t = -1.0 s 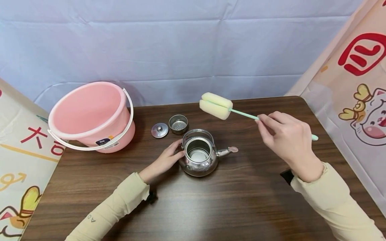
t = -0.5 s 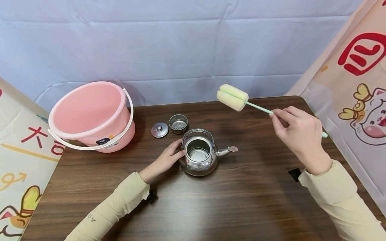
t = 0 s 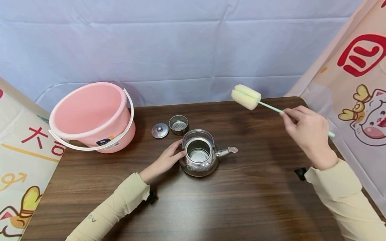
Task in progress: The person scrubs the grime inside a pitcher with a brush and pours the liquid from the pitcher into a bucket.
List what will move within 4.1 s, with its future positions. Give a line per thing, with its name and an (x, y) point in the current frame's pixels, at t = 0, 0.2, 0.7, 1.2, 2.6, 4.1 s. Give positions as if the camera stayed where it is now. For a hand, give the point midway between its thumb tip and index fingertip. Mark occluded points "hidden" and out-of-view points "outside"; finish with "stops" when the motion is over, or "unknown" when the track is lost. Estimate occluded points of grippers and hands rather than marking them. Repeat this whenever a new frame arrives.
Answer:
yellow sponge brush with green handle: (269, 107) (274, 107) (279, 111) (280, 117) (283, 126) (287, 125)
right hand: (288, 112) (292, 112) (296, 116) (296, 122) (295, 131) (260, 118)

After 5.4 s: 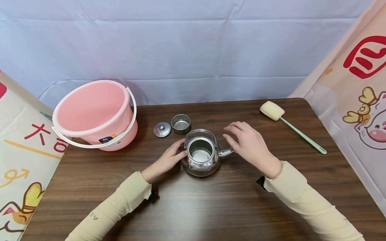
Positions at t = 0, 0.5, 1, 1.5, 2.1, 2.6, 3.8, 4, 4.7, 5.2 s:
stainless steel pitcher: (201, 154) (201, 154) (201, 154) (201, 154) (201, 154) (201, 154) (191, 142) (188, 137) (176, 122) (167, 110)
left hand: (192, 145) (192, 146) (192, 146) (192, 145) (192, 146) (191, 146) (178, 134) (175, 130) (164, 113) (154, 100)
right hand: (229, 133) (227, 139) (226, 144) (226, 147) (225, 150) (224, 151) (217, 137) (214, 134) (203, 120) (195, 106)

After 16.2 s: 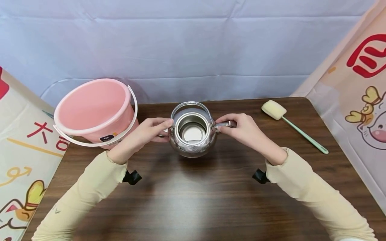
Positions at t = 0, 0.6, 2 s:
stainless steel pitcher: (192, 132) (196, 141) hidden
left hand: (177, 122) (184, 132) unknown
right hand: (222, 126) (225, 135) unknown

